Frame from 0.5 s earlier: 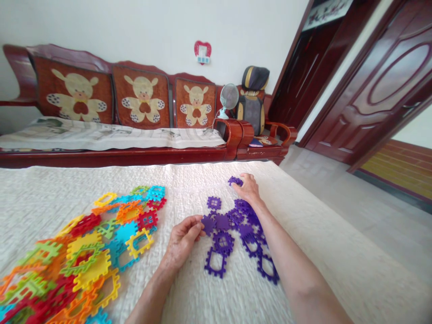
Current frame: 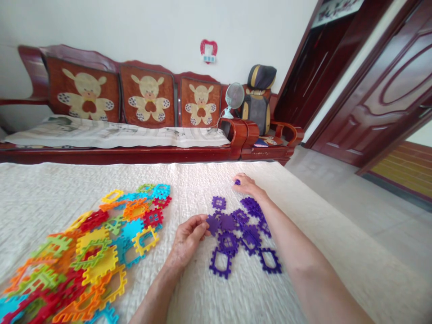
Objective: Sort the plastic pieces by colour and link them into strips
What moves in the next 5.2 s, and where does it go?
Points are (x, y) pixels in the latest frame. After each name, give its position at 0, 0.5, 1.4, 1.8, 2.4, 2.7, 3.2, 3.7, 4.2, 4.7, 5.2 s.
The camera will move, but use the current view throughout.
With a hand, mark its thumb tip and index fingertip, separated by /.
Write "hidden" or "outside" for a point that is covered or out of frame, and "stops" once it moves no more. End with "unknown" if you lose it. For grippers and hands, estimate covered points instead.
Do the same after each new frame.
purple patterned square tile: hidden (253, 208) (242, 220) (240, 220) (263, 202) (260, 199) (248, 187) (245, 187) (245, 187) hidden hidden
purple four-pane window tile: (219, 202) (219, 202) (219, 202) (219, 202) (219, 202) (219, 202) (219, 202) (219, 202) (223, 198) (250, 191) (250, 190)
right hand: (235, 187)/(233, 183) (247, 200)/(250, 191) (243, 234)/(234, 213) (242, 225)/(233, 218) (266, 197)/(263, 194) (255, 202)/(263, 197) (245, 191)/(249, 182) (238, 195)/(236, 188) (226, 205)/(221, 192) (254, 199)/(250, 185) (256, 199)/(249, 185)

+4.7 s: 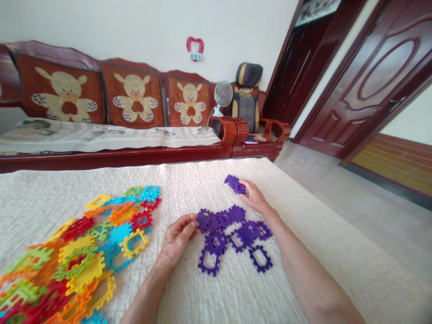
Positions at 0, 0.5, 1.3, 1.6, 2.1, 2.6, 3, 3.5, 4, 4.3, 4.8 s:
solid purple square tile: (236, 213) (236, 213) (227, 228) (259, 220) (244, 217) (249, 210) (248, 212) (247, 213) (241, 193) stops
solid purple square tile: (203, 221) (203, 221) (196, 220) (192, 220) (193, 219) (193, 220) (193, 219) (192, 218) (193, 219) (193, 218) (196, 220)
left hand: (197, 222)/(198, 217) (198, 221)/(198, 217) (191, 219)/(191, 215) (184, 217)/(183, 213) (185, 219)/(185, 214) (185, 219)/(185, 214) (185, 220)/(185, 214) (185, 219)/(185, 214) (186, 220)/(186, 215) (186, 219)/(186, 216) (181, 219)/(181, 214)
right hand: (243, 195)/(238, 181) (244, 195)/(238, 182) (226, 232)/(223, 218) (252, 221)/(252, 212) (246, 221)/(240, 212) (254, 214)/(248, 201) (250, 215)/(246, 201) (249, 221)/(244, 206) (247, 199)/(241, 186) (248, 200)/(240, 187) (242, 204)/(237, 199)

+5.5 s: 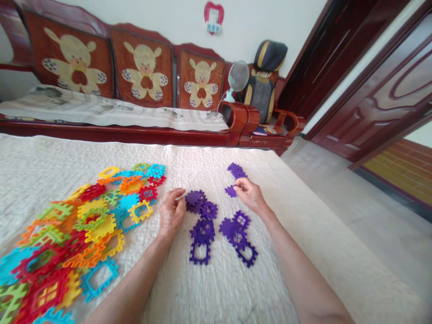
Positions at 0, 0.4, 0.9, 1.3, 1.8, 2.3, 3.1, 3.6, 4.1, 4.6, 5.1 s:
solid purple square tile: (231, 191) (240, 203) (250, 215) (249, 215) (248, 213) (249, 210) (254, 209) (252, 207) (247, 184) (242, 181) (242, 184)
solid purple square tile: (193, 198) (193, 198) (193, 198) (193, 198) (193, 198) (193, 198) (193, 198) (193, 198) (193, 198) (193, 198) (206, 204)
left hand: (183, 199)/(185, 192) (182, 201)/(186, 193) (180, 214)/(184, 200) (180, 220)/(184, 205) (191, 209)/(199, 195) (190, 209)/(199, 196) (190, 205)/(196, 196) (189, 200)/(194, 193) (192, 199)/(196, 194) (190, 199)/(194, 193) (187, 199)/(194, 191)
right hand: (236, 189)/(236, 189) (249, 206)/(248, 210) (261, 219)/(255, 214) (258, 218)/(251, 209) (259, 217)/(253, 208) (251, 216)/(251, 205) (258, 214)/(257, 202) (252, 213)/(256, 202) (246, 190)/(251, 182) (243, 185)/(244, 180) (205, 211)/(203, 197)

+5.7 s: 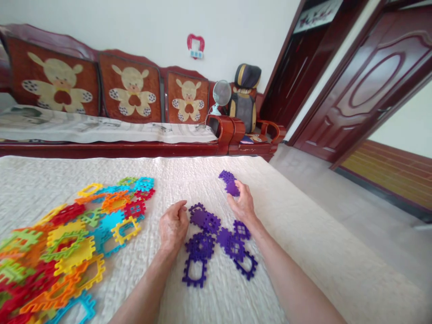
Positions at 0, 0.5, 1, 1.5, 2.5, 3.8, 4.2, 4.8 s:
purple patterned square tile: (210, 222) (210, 222) (210, 222) (212, 219) (240, 191) hidden hidden hidden
solid purple square tile: (199, 217) (199, 217) (199, 217) (199, 217) (199, 217) (244, 193) (242, 194) (242, 197)
right hand: (230, 194)/(234, 182) (236, 193)/(243, 183) (209, 226)/(207, 206) (212, 228)/(207, 213) (238, 193)/(244, 184) (247, 200)/(239, 184) (246, 201)/(236, 183) (200, 220)/(198, 202)

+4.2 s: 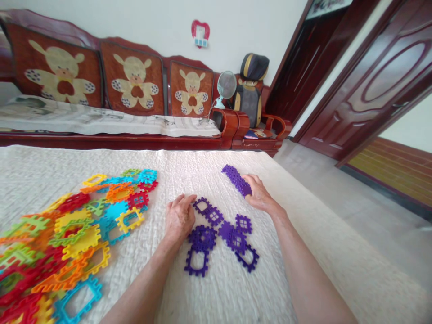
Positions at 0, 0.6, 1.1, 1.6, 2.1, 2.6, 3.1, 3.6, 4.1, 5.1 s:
small purple open frame tile: (202, 205) (205, 206) (204, 198) (205, 198) (224, 191) (252, 194) (245, 193) (248, 194) (248, 194) hidden
purple four-pane window tile: (214, 216) (214, 216) (214, 216) (214, 216) (214, 216) (214, 216) (214, 216) (216, 212) (227, 203) (251, 196)
right hand: (249, 196)/(240, 178) (202, 213)/(201, 195) (204, 207)/(202, 189) (208, 208)/(202, 189) (226, 198)/(223, 179) (256, 203)/(247, 186) (248, 204)/(238, 188) (220, 220)/(210, 207) (227, 204)/(224, 193) (247, 198)/(252, 186)

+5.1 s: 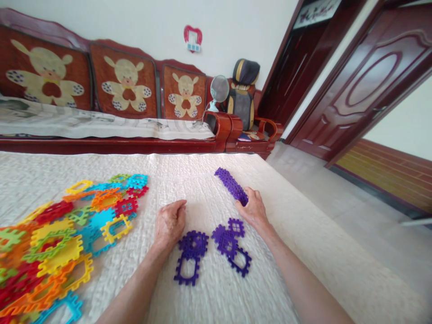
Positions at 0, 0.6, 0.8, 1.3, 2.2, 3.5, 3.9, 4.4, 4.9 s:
purple four-pane window tile: (236, 228) (236, 228) (236, 228) (237, 228) (243, 222) (248, 204) (251, 211) stops
left hand: (183, 207)/(186, 202) (182, 207)/(186, 202) (182, 207)/(186, 202) (182, 207)/(185, 203) (183, 208)/(184, 202) (179, 207)/(183, 201) (179, 230)/(183, 218) (193, 270)/(187, 237) (195, 272)/(195, 243)
right hand: (239, 200)/(244, 188) (236, 204)/(233, 198) (234, 210)/(230, 208) (246, 240)/(235, 221) (243, 225)/(243, 210) (247, 205)/(251, 196) (253, 213)/(252, 204) (230, 262)/(230, 239) (239, 260)/(242, 237)

